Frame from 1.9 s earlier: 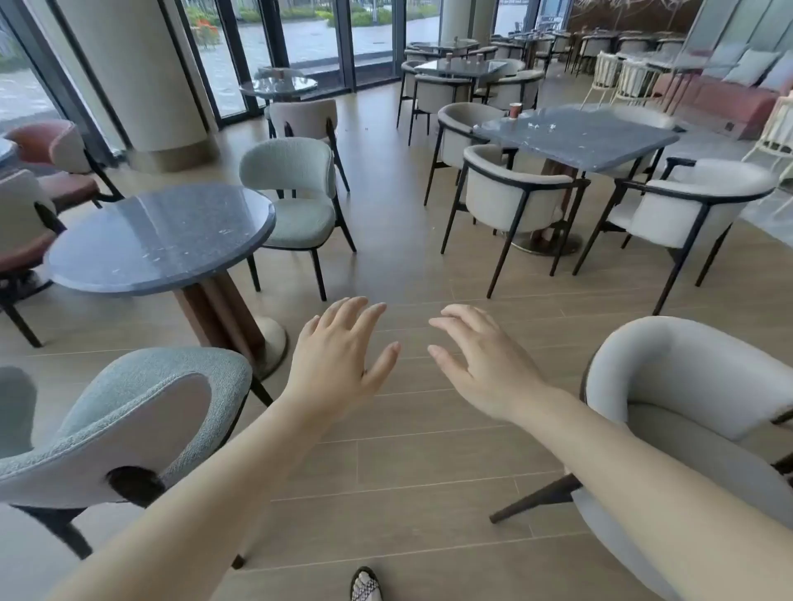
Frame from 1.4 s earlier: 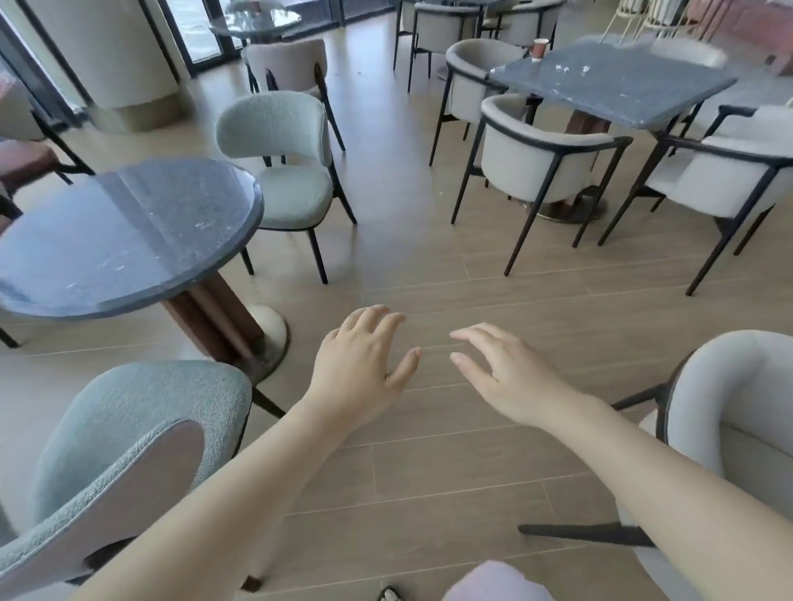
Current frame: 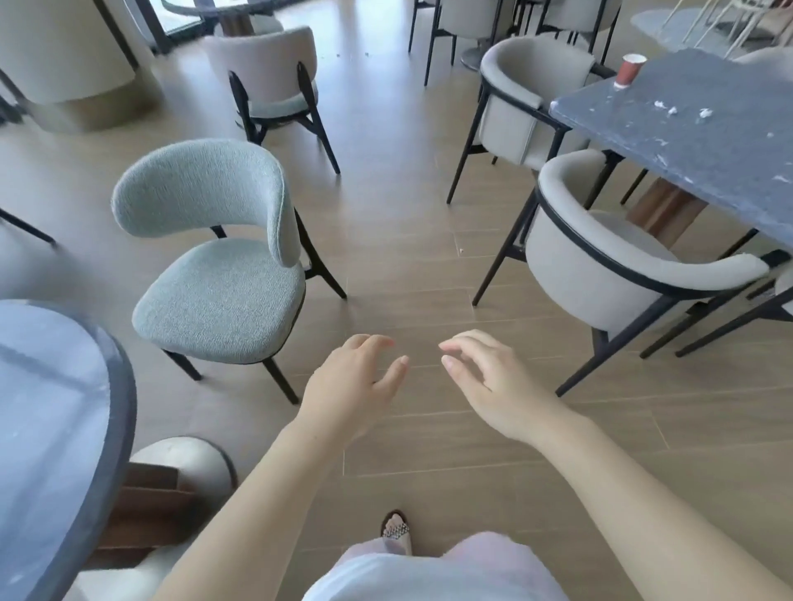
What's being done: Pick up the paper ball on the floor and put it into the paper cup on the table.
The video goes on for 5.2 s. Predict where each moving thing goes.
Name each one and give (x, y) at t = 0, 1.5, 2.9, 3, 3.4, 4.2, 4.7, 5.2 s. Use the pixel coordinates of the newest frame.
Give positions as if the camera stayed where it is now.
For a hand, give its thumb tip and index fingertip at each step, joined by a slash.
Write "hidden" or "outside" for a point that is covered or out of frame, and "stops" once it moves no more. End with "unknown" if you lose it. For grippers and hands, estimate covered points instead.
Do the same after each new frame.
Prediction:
left hand: (406, 353)/(397, 337) (450, 77)/(448, 82) (468, 195)/(470, 196) (467, 208)/(469, 209) (459, 242)/(462, 242) (452, 246)/(456, 245) (455, 232)/(459, 231) (470, 108)/(476, 109)
right hand: (445, 357)/(437, 350) (461, 78)/(461, 86) (475, 195)/(474, 198) (474, 207)/(472, 211) (467, 242)/(468, 245) (460, 251)/(462, 250) (468, 234)/(467, 236) (477, 107)/(478, 107)

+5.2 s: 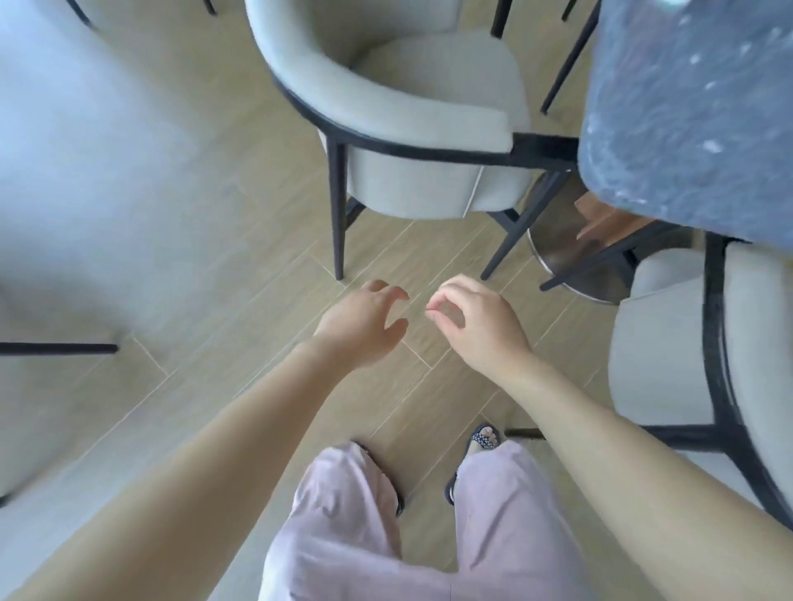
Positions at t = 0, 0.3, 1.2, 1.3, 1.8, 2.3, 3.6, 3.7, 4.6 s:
left hand: (405, 314)/(408, 290) (402, 252)/(412, 213) (757, 93)/(758, 90) (775, 85)/(776, 83) outside outside outside outside outside
right hand: (431, 313)/(433, 313) (444, 248)/(448, 252) outside outside outside outside outside outside outside

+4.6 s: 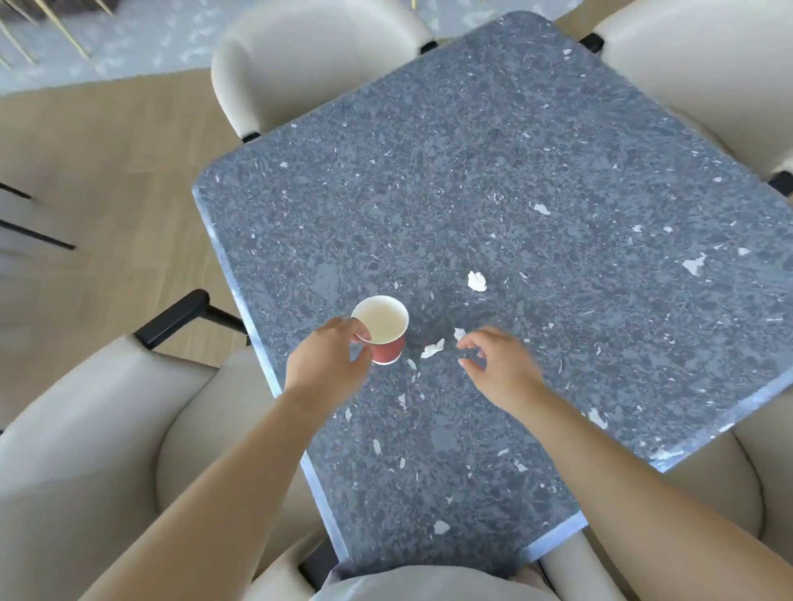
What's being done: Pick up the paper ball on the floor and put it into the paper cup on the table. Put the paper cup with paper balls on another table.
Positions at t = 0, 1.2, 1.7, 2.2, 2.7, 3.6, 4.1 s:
red paper cup: (382, 328) (403, 305) (395, 326) (353, 371) (311, 422) outside outside
long white paper scrap: (432, 349) (467, 308) (392, 294) hidden hidden hidden hidden
left hand: (364, 345)/(367, 335) (388, 323)/(393, 317) (377, 342)/(381, 336) (336, 392)/(334, 384) (296, 451)/(293, 440) outside outside
right hand: (463, 356)/(458, 346) (474, 299)/(471, 302) (403, 296)/(396, 290) (354, 372)/(343, 367) (300, 430)/(291, 422) outside outside

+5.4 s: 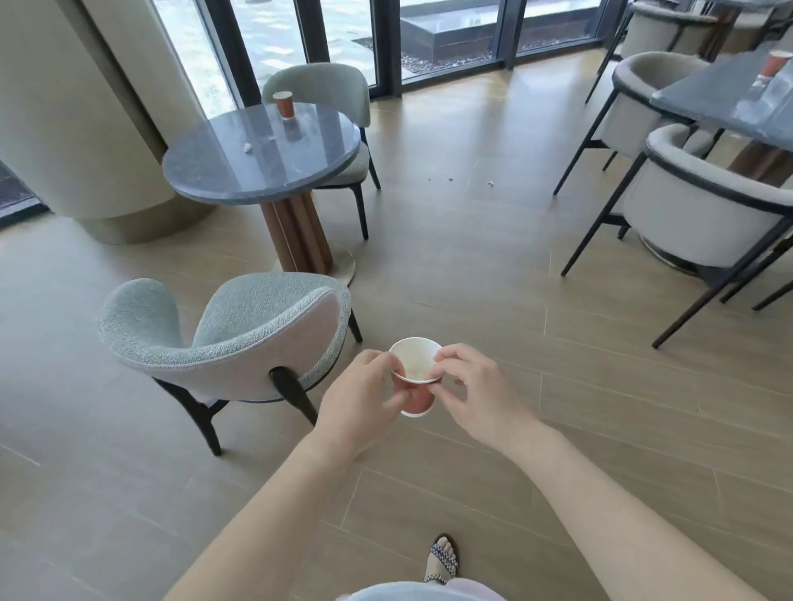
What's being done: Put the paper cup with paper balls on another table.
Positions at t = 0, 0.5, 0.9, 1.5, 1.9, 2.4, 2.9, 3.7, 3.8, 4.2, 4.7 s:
red paper cup: (415, 374) (444, 297) (414, 229) (381, 163) (375, 124) (358, 109) (302, 107) (281, 125) stops
left hand: (413, 389)/(401, 380) (442, 310)/(432, 306) (411, 238)/(406, 236) (377, 170)/(377, 167) (371, 129)/(372, 128) (355, 113)/(356, 111) (297, 110)/(301, 108) (264, 123)/(264, 119) (262, 122)/(261, 118) (250, 129)/(250, 129) (251, 150)/(251, 149)
right hand: (434, 386)/(428, 381) (458, 308)/(457, 301) (425, 238)/(423, 231) (389, 167)/(387, 163) (385, 127)/(382, 125) (368, 111)/(366, 110) (313, 109)/(312, 108) (291, 119)/(285, 122) (288, 115)/(282, 118) (276, 122)/(272, 123) (271, 139)/(268, 142)

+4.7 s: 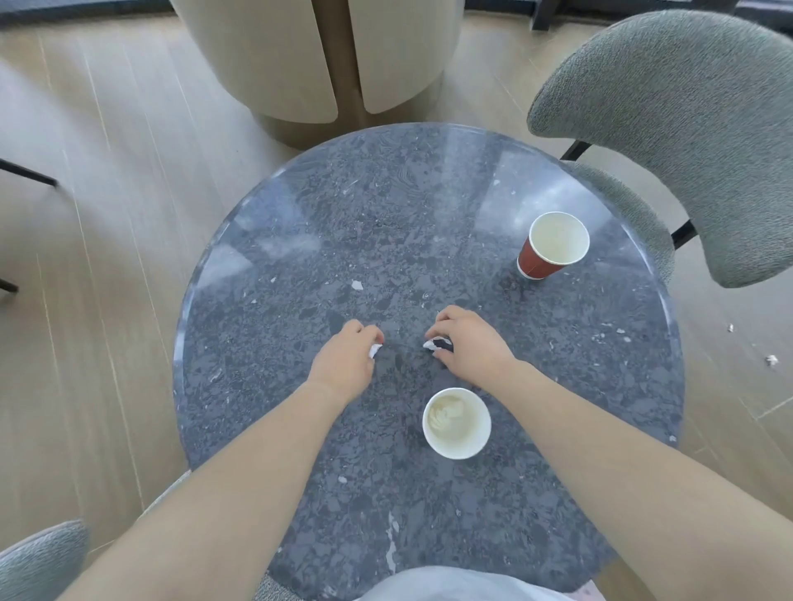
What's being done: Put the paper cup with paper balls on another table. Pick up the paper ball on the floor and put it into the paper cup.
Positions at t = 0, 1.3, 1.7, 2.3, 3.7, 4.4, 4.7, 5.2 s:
red paper cup: (456, 423) (456, 423) (480, 397) (609, 204) (637, 414) outside outside outside
red paper cup: (551, 245) (551, 245) (551, 245) (551, 245) (580, 421) outside outside outside
left hand: (369, 354)/(379, 336) (441, 434)/(443, 396) (466, 407)/(464, 370) (519, 302)/(513, 239) (653, 460)/(643, 365) outside outside outside
right hand: (434, 349)/(428, 338) (492, 445)/(475, 425) (496, 422)/(496, 415) (618, 238)/(622, 234) (651, 450)/(654, 429) outside outside outside

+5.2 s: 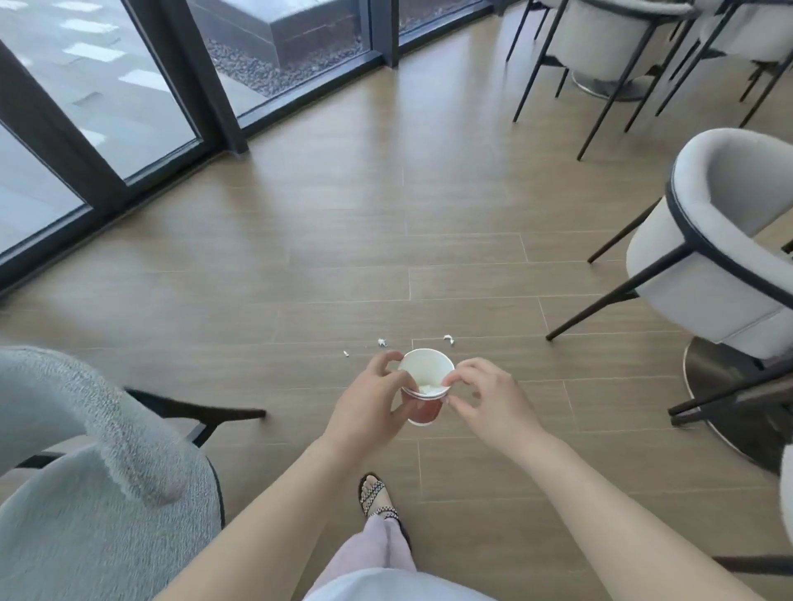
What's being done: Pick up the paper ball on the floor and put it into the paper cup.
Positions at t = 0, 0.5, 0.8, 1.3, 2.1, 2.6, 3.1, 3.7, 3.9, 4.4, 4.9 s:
red paper cup: (425, 374) (420, 274) (415, 252) (406, 321) (409, 341) (413, 338) (411, 336) (401, 334) stops
red paper cup: (424, 409) (417, 301) (415, 274) (406, 333) hidden hidden hidden hidden hidden hidden hidden
curved white paper scrap: (449, 338) (449, 338) (449, 338) (449, 338) (449, 338) (449, 338) (444, 340) (407, 323) hidden hidden hidden
left hand: (415, 400)/(412, 393) (410, 288)/(408, 287) (409, 263)/(407, 260) (399, 328)/(400, 326) (404, 347)/(404, 345) (414, 347)/(406, 328) (413, 344)/(404, 327) (404, 341)/(393, 326) (401, 344)/(389, 326) (381, 347)/(375, 338) (385, 347)/(387, 346)
right hand: (445, 400)/(440, 389) (433, 291)/(431, 284) (429, 265)/(426, 259) (415, 329)/(412, 327) (416, 348)/(415, 346) (432, 344)/(433, 334) (443, 349)/(438, 339) (408, 323)/(403, 322) (403, 333)/(397, 331) (400, 346)/(400, 342) (408, 345)/(405, 344)

